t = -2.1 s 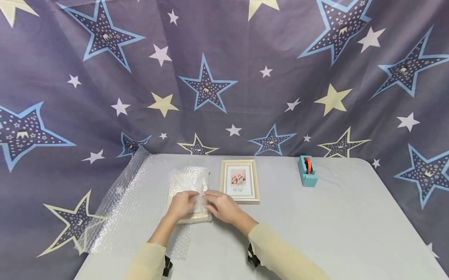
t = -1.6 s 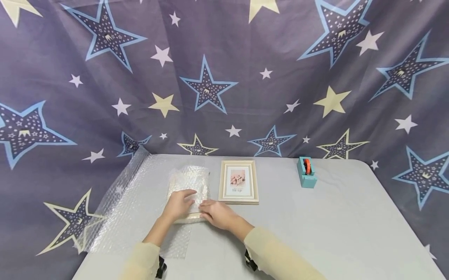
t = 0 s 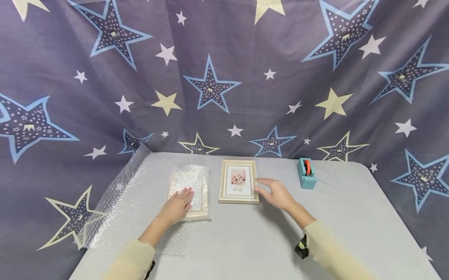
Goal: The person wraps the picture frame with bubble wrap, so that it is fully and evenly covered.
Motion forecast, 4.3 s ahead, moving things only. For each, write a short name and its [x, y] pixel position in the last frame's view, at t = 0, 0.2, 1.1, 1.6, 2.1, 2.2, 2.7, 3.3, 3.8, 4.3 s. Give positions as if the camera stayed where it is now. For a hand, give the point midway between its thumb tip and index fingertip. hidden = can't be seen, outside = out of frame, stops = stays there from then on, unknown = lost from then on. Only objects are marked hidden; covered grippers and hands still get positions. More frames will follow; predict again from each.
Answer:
right hand: [251, 184] [271, 179] [307, 173] [306, 177] [305, 177] [305, 177] [307, 173] [303, 174] stops

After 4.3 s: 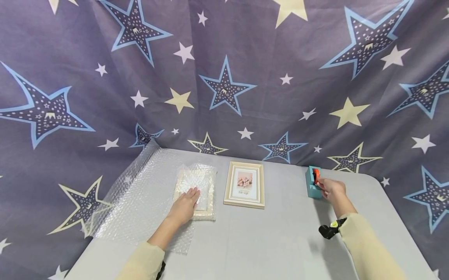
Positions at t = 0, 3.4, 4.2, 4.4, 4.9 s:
right hand: [312, 180] [316, 192] [314, 193] stops

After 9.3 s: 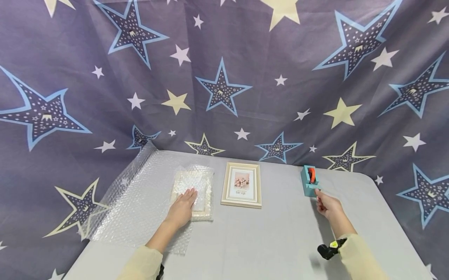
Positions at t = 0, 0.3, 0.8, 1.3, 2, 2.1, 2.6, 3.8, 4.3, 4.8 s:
piece of clear tape: [314, 187] [314, 189] [314, 190] [314, 189] [314, 190] [314, 191] [314, 194] [272, 186] [247, 186] [233, 180]
right hand: [310, 192] [311, 194] [312, 193] [312, 193] [312, 194] [312, 194] [311, 195] [269, 188] [244, 187] [230, 184]

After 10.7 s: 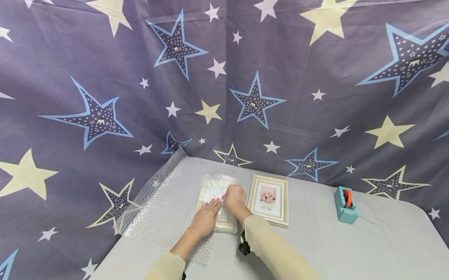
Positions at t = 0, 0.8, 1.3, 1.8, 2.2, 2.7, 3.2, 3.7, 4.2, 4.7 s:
left hand: [215, 207] [215, 206] [216, 205] [217, 202] [216, 202] [216, 202] [215, 200] [193, 193] [193, 200] [197, 194]
right hand: [221, 196] [222, 199] [223, 203] [222, 203] [222, 203] [220, 202] [221, 202] [231, 195] [230, 201] [238, 195]

